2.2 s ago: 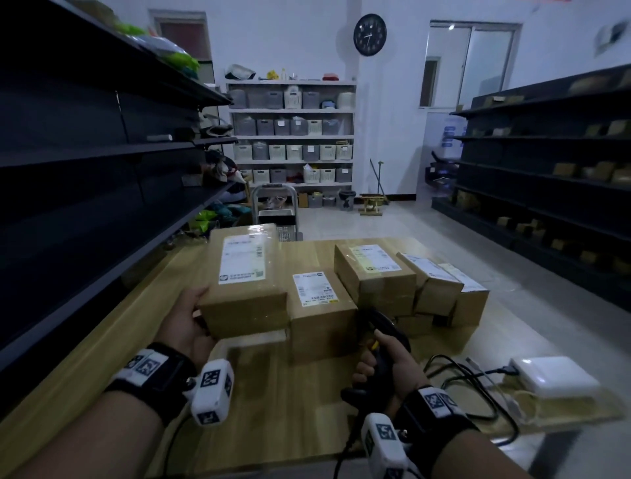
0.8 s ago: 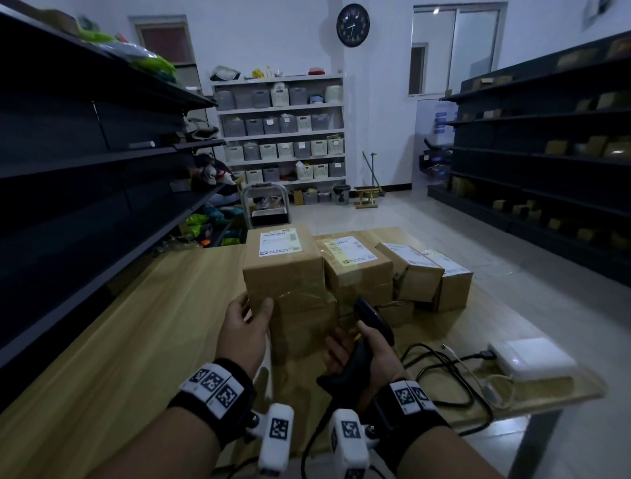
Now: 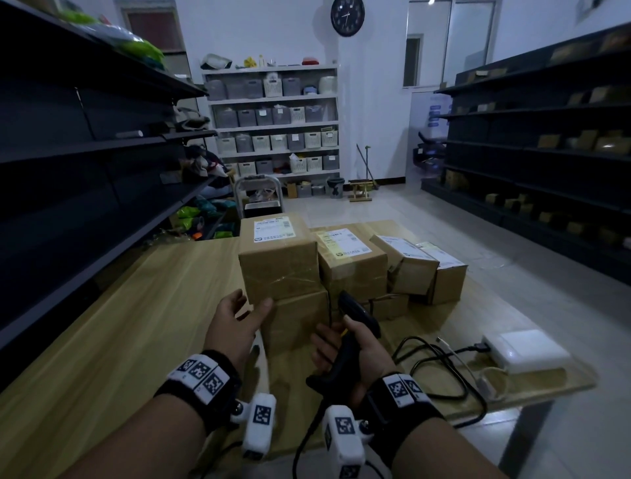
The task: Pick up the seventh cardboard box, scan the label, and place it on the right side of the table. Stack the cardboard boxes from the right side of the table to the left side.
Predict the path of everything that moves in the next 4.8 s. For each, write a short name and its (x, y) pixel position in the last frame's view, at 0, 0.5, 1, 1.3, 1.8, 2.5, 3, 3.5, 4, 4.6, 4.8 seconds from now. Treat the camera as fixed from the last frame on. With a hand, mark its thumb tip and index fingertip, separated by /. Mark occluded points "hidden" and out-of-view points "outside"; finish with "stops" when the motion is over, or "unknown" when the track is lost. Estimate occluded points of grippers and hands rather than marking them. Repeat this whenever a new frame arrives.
large cardboard box with white label: (278, 258) (278, 258) (278, 258) (278, 258) (278, 258) (278, 258) (278, 258) (271, 255) (168, 277) (107, 328) (106, 325)
black barcode scanner: (348, 346) (346, 348) (425, 311) (458, 313) (446, 331) (447, 330) (437, 328) (427, 326) stops
left hand: (264, 296)/(239, 289) (227, 318)/(230, 325) (227, 317)/(236, 321) (229, 321)/(238, 323) (224, 312)/(237, 320) (232, 324)/(238, 326) (207, 271)/(211, 276) (206, 246)/(242, 252) (79, 271)/(117, 273) (26, 323)/(59, 328) (22, 325)/(58, 331)
right hand: (337, 318)/(324, 328) (348, 313)/(333, 330) (418, 274)/(425, 313) (442, 290)/(472, 320) (437, 314)/(468, 332) (445, 284)/(464, 318) (330, 210)/(335, 239) (290, 222)/(301, 258) (190, 248)/(195, 275) (128, 300)/(125, 330) (130, 299)/(139, 326)

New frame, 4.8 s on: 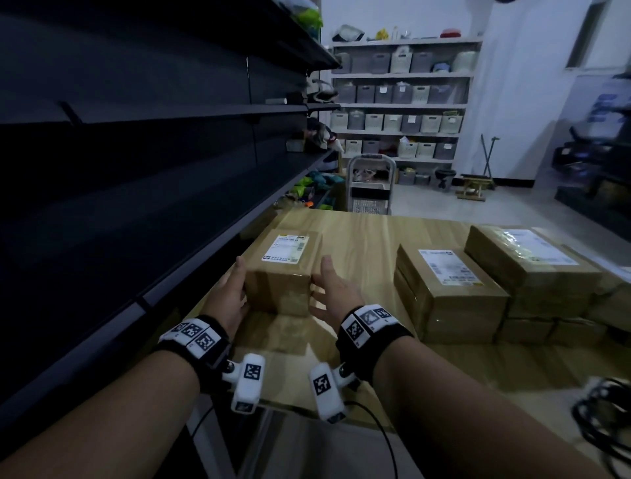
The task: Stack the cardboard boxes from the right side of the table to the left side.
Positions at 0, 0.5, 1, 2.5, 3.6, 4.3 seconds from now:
medium cardboard box with white label: (449, 292) (449, 292) (449, 292) (461, 283) (436, 274) (422, 280)
left hand: (240, 253)/(250, 264) (310, 259)/(309, 266) (422, 280)/(413, 290) (426, 283)/(432, 295) (403, 274)/(409, 281) (372, 275)/(393, 284)
right hand: (320, 253)/(310, 278) (467, 245)/(430, 257) (560, 283)/(513, 291) (519, 270)/(483, 287) (504, 279)/(466, 287) (482, 288)/(453, 296)

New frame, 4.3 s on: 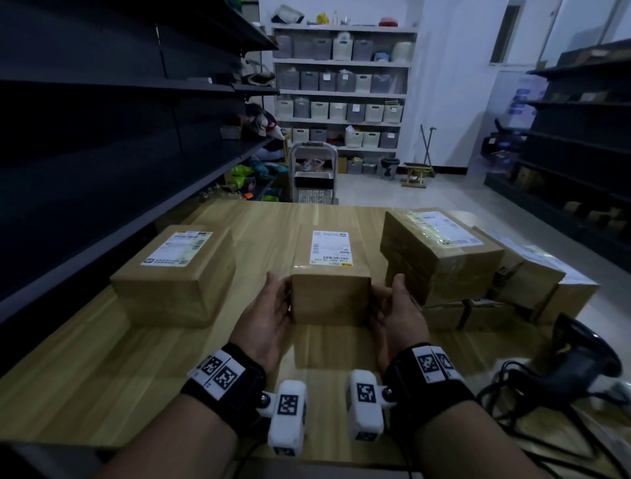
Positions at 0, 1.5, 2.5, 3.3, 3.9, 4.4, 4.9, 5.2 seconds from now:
large cardboard box with white label: (175, 274) (179, 273) (169, 274) (164, 283) stops
medium cardboard box with white label: (330, 274) (293, 277) (256, 275) (254, 280) stops
taped cardboard box with yellow-white label: (441, 253) (441, 253) (441, 253) (441, 253) (441, 253) (441, 253) (438, 252) (402, 232)
left hand: (273, 273)/(300, 281) (134, 259)/(147, 272) (134, 265)/(148, 273) (88, 260)/(118, 274) (220, 214)/(233, 225) (420, 229)/(396, 243) (459, 227)/(418, 242) (396, 210)/(380, 223)
right hand: (393, 278)/(366, 288) (323, 272)/(331, 267) (282, 272)/(291, 266) (318, 266)/(311, 277) (425, 242)/(404, 261) (540, 226)/(516, 249) (515, 220)/(487, 247) (476, 216)/(454, 228)

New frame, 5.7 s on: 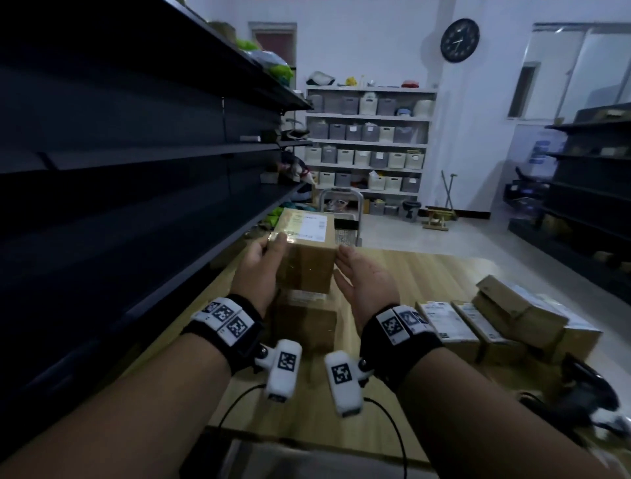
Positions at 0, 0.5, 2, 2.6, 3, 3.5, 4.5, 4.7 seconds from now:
taped cardboard box with yellow-white label: (305, 249) (255, 262) (241, 263) stops
small flat cardboard box: (449, 331) (449, 331) (449, 331) (449, 331) (438, 324) (382, 326) (356, 321) (355, 322)
left hand: (284, 229)/(284, 238) (217, 228)/(226, 247) (398, 299)/(390, 319) (419, 309)/(426, 321) (423, 305)/(442, 329) (355, 318)/(374, 332) (296, 332)/(303, 342) (294, 332)/(304, 341)
right hand: (347, 252)/(336, 251) (274, 251)/(263, 256) (477, 294)/(461, 308) (485, 302)/(469, 316) (476, 297)/(454, 315) (419, 317)/(404, 328) (363, 335)/(371, 317) (369, 327)/(386, 312)

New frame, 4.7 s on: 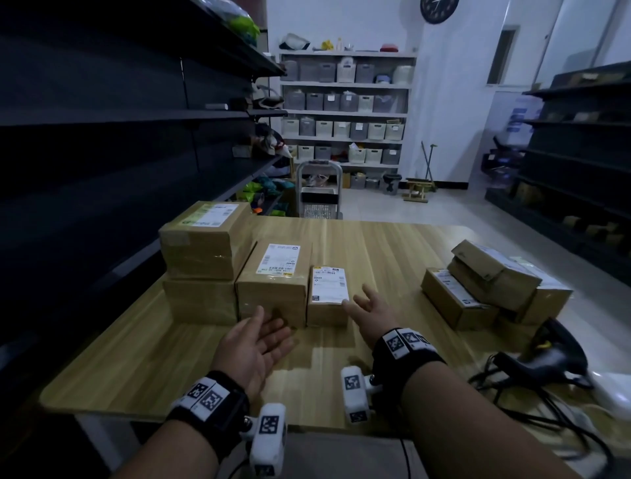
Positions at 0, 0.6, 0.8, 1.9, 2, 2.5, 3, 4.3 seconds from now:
small cardboard box with loose flap: (495, 276) (495, 276) (495, 276) (495, 276) (496, 275) (487, 273) (388, 253) (269, 246)
left hand: (260, 309)/(273, 318) (264, 309)/(274, 317) (266, 311)/(273, 319) (481, 242)/(492, 270) (496, 235)/(500, 270) (498, 242)/(490, 273) (379, 236)/(364, 249) (246, 270)/(238, 257)
right hand: (342, 300)/(361, 284) (345, 306)/(357, 294) (345, 302)/(358, 295) (569, 261)/(577, 265) (579, 246)/(550, 272) (560, 255)/(537, 270) (420, 247)/(416, 247) (304, 216)/(295, 245)

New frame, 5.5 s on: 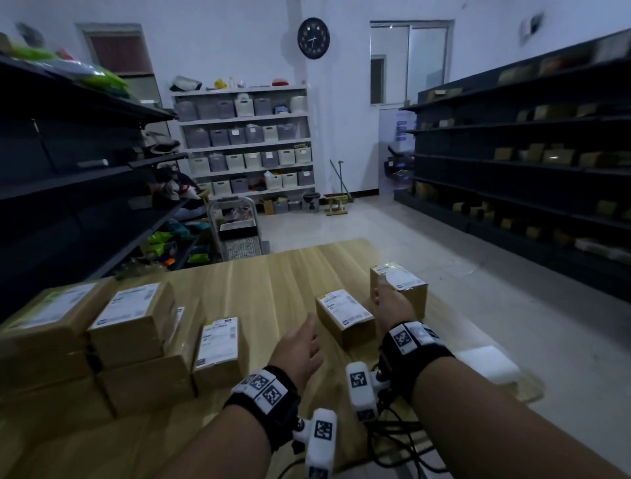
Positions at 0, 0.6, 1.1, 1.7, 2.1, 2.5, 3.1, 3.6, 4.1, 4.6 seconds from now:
small flat cardboard box: (345, 317) (342, 317) (276, 305) (217, 329) (218, 327) (213, 330) stops
small tall cardboard box: (399, 288) (399, 288) (399, 288) (399, 288) (399, 288) (399, 288) (399, 288) (399, 288) (397, 289) (333, 265)
left hand: (314, 315)/(326, 329) (315, 299)/(335, 316) (238, 288)/(263, 309) (173, 318)/(194, 327) (187, 311)/(203, 321) (287, 292)/(298, 309) (348, 261)/(349, 285) (366, 255)/(371, 286) (372, 260)/(391, 285) (306, 247)/(332, 261)
right hand: (379, 271)/(369, 295) (373, 279)/(361, 310) (312, 282)/(301, 299) (248, 305)/(239, 321) (294, 288)/(280, 307) (383, 269)/(369, 288) (436, 250)/(427, 277) (438, 248)/(427, 283) (430, 248)/(418, 278) (372, 235)/(360, 257)

